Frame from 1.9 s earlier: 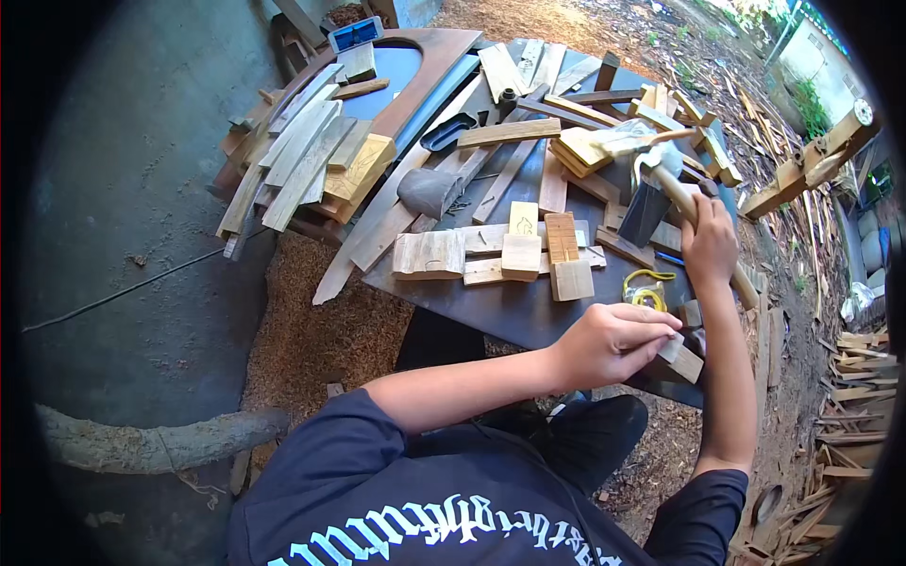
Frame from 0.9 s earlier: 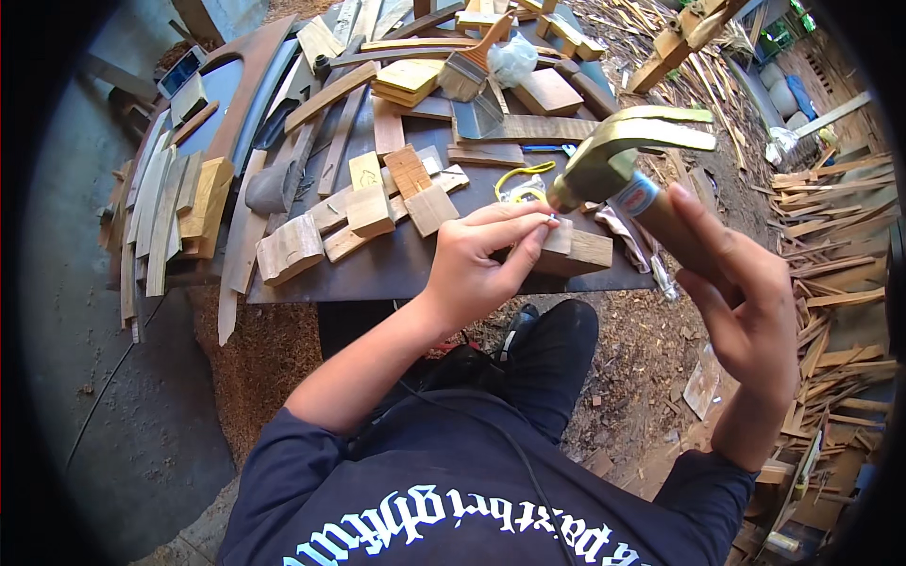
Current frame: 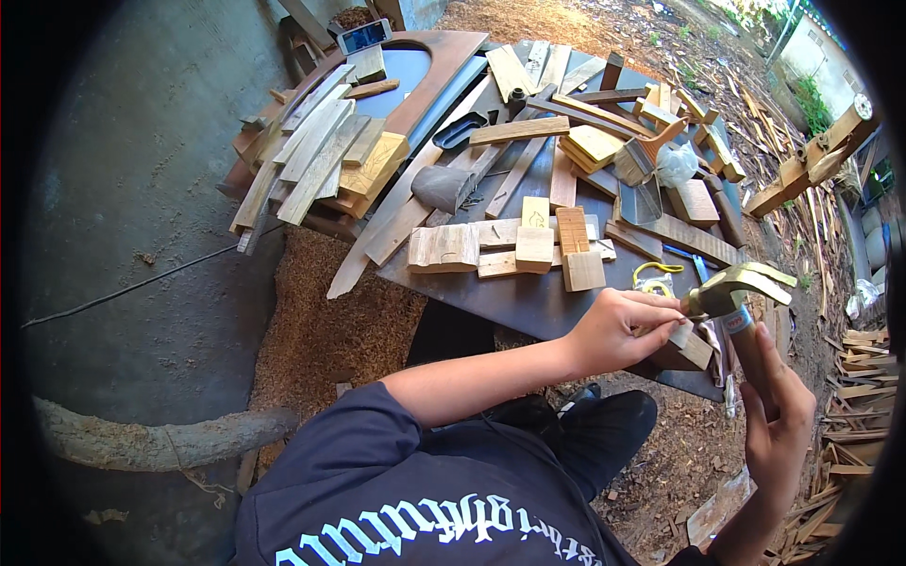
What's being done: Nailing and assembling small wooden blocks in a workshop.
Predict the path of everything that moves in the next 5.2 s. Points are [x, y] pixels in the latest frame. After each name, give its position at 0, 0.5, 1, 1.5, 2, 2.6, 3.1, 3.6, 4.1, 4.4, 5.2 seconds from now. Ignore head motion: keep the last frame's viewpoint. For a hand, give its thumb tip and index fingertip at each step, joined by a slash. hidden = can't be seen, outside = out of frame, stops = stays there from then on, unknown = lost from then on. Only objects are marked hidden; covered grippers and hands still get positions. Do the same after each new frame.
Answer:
claw hammer with wooden handle: [746, 344] [744, 343] [762, 351] [742, 361] [732, 373] [729, 369] [746, 366] [746, 365] [735, 364] [730, 356] [754, 381]
small pale wooden block: [681, 335] [680, 336] [683, 337] [677, 337] [675, 338] [666, 326] [669, 328] [667, 328] [664, 329] [665, 327] [667, 322]
left hand: [669, 331]/[678, 317] [669, 332]/[680, 318] [672, 334]/[682, 322] [671, 333]/[681, 325] [671, 334]/[684, 315] [662, 350]/[681, 303] [662, 344]/[676, 302] [661, 344]/[670, 305] [658, 347]/[669, 304] [658, 346]/[669, 297] [654, 341]/[675, 297]
right hand: [750, 392]/[763, 323] [750, 394]/[762, 327] [760, 393]/[782, 331] [744, 407]/[759, 351] [738, 416]/[750, 361] [727, 418]/[746, 362] [735, 413]/[757, 356] [741, 416]/[765, 354] [732, 416]/[755, 352] [731, 417]/[745, 353] [733, 424]/[773, 369]

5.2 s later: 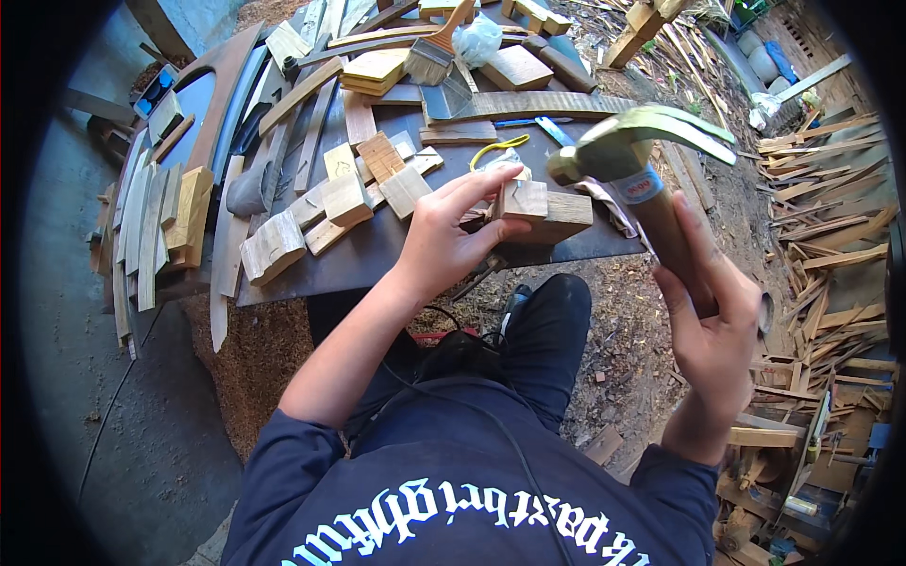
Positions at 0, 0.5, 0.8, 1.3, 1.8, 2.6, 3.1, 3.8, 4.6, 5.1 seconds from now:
claw hammer with wooden handle: [657, 219] [592, 264] [578, 291] [522, 307] [488, 301] [475, 296] [470, 297] [500, 293] [462, 304] [461, 296]
small pale wooden block: [524, 200] [503, 128] [444, 244] [430, 257] [428, 261] [444, 255] [443, 254] [443, 250] [439, 263] [431, 256]
left hand: [520, 226]/[519, 169] [508, 148]/[499, 109] [443, 266]/[437, 225] [432, 280]/[416, 239] [434, 277]/[426, 249] [433, 272]/[429, 246] [431, 272]/[427, 247] [431, 270]/[427, 246] [433, 273]/[430, 246] [438, 271]/[410, 223]
right hand: [658, 277]/[673, 196] [583, 302]/[604, 259] [573, 325]/[588, 282] [522, 351]/[531, 297] [500, 342]/[492, 270] [479, 338]/[472, 262] [477, 335]/[471, 262] [479, 337]/[475, 263] [474, 341]/[461, 270] [471, 328]/[458, 259]

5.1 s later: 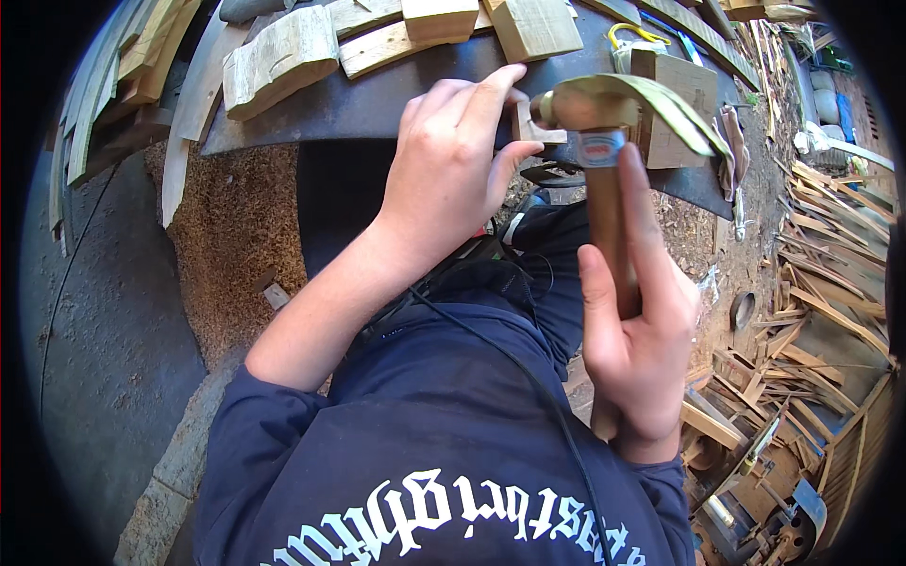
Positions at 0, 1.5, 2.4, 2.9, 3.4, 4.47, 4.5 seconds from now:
claw hammer with wooden handle: [607, 201] [620, 216] [658, 235] [620, 205] [667, 236] [633, 222] [634, 224]
left hand: [531, 148]/[523, 70] [529, 148]/[516, 93] [530, 147]/[517, 92] [525, 145]/[514, 92] [530, 144]/[521, 87] [517, 150]/[519, 72] [517, 150]/[520, 71]
right hand: [597, 248]/[633, 149] [602, 254]/[659, 161] [590, 271]/[653, 187] [594, 252]/[647, 159] [601, 238]/[681, 166] [607, 254]/[668, 179] [606, 252]/[675, 176]

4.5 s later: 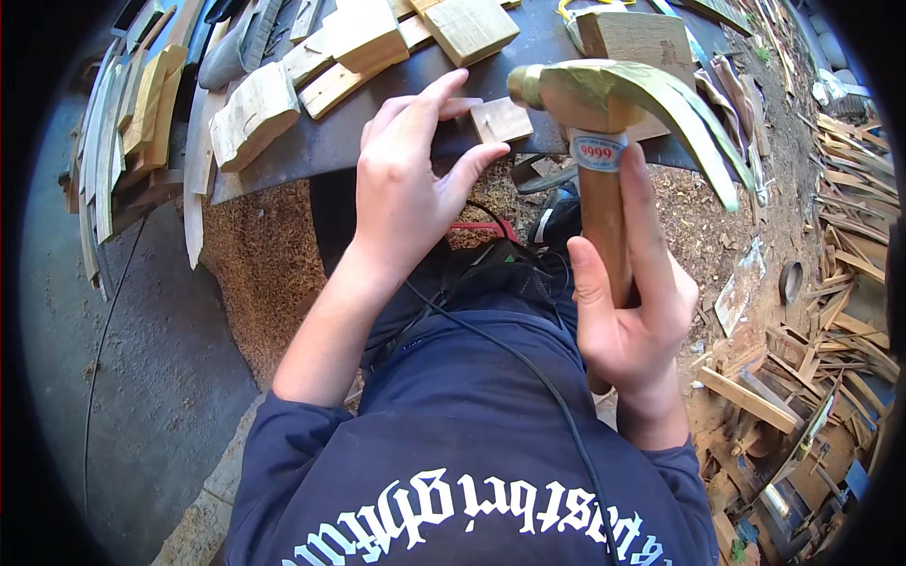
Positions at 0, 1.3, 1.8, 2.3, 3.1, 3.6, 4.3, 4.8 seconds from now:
claw hammer with wooden handle: [602, 205] [569, 185] [639, 223] [654, 231] [600, 217] [557, 125] [521, 23] [526, 21]
small pale wooden block: [501, 120] [499, 130] [501, 115] [488, 123] [482, 128] [431, 129] [416, 147] [415, 172]
left hand: [492, 150]/[468, 72] [497, 150]/[466, 68] [493, 143]/[480, 87] [430, 122]/[471, 114] [429, 130]/[463, 124] [357, 127]/[443, 127] [406, 171]/[436, 146] [414, 195]/[425, 166]
right hand: [583, 241]/[633, 141] [552, 240]/[554, 135] [613, 255]/[659, 165] [638, 261]/[672, 183] [593, 251]/[611, 163] [521, 120]/[533, 49] outside [679, 75]/[602, 23]

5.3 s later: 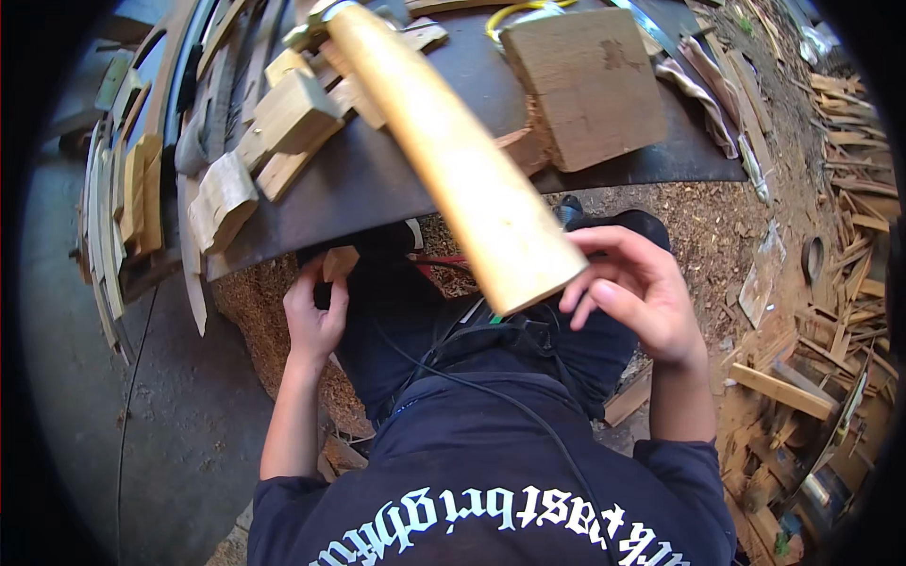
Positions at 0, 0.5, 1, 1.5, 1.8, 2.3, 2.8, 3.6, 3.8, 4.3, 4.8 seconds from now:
blue metal C-clamp: hidden hidden hidden hidden hidden hidden hidden [543, 207] [580, 262] [741, 37] outside
left hand: [338, 278]/[327, 256] [343, 268]/[334, 259] [335, 293]/[326, 280] unknown
right hand: [593, 294]/[565, 239] [449, 175]/[438, 149] [344, 84]/[332, 61] [314, 98]/[303, 77] [311, 109]/[301, 87] [318, 119]/[309, 97] [362, 84]/[352, 60] [570, 243]/[593, 253] [625, 298]/[661, 313] [815, 127]/[834, 87] outside

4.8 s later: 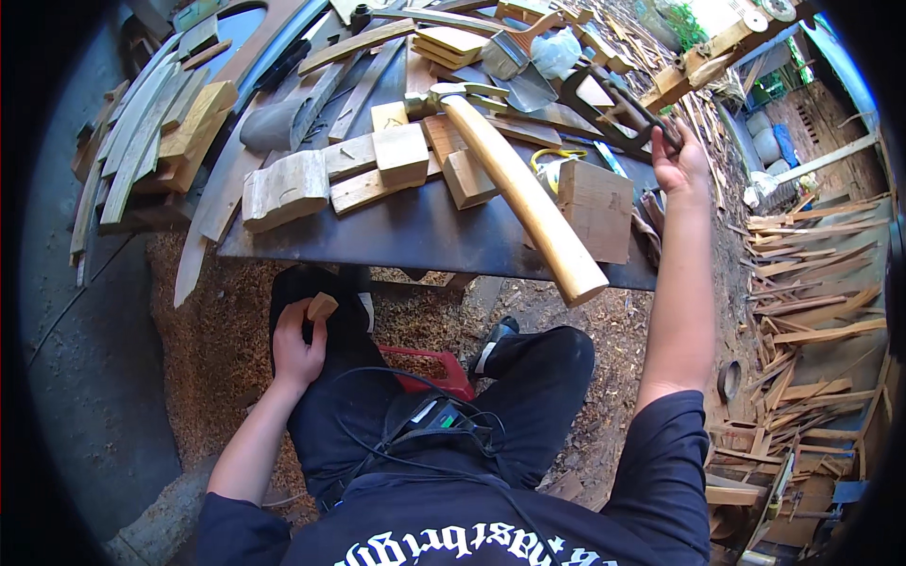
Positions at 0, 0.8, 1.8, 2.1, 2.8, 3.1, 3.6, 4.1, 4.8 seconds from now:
small pale wooden block: [321, 307] [320, 304] [318, 300] [316, 299] [345, 332] [553, 406] [605, 357] [649, 296] [674, 299]
large brown wooden block with stub: [595, 211] [595, 211] [609, 285] [590, 273] [612, 251] [612, 251] [612, 251] [600, 248] [631, 273]
left hand: [318, 319]/[314, 303] [317, 315]/[312, 300] [317, 313]/[309, 298] [316, 311]/[307, 296] [345, 350]/[333, 319] [510, 412]/[561, 390] [578, 278]/[560, 207] [584, 266]/[552, 193] [608, 285]/[609, 215]
right hand: [676, 117]/[669, 120] [610, 244]/[645, 178] [598, 298]/[627, 258] [573, 269]/[608, 231] [600, 319]/[637, 287] [535, 433]/[544, 375] [625, 369]/[612, 341] [664, 306]/[647, 284] [669, 322]/[682, 291]

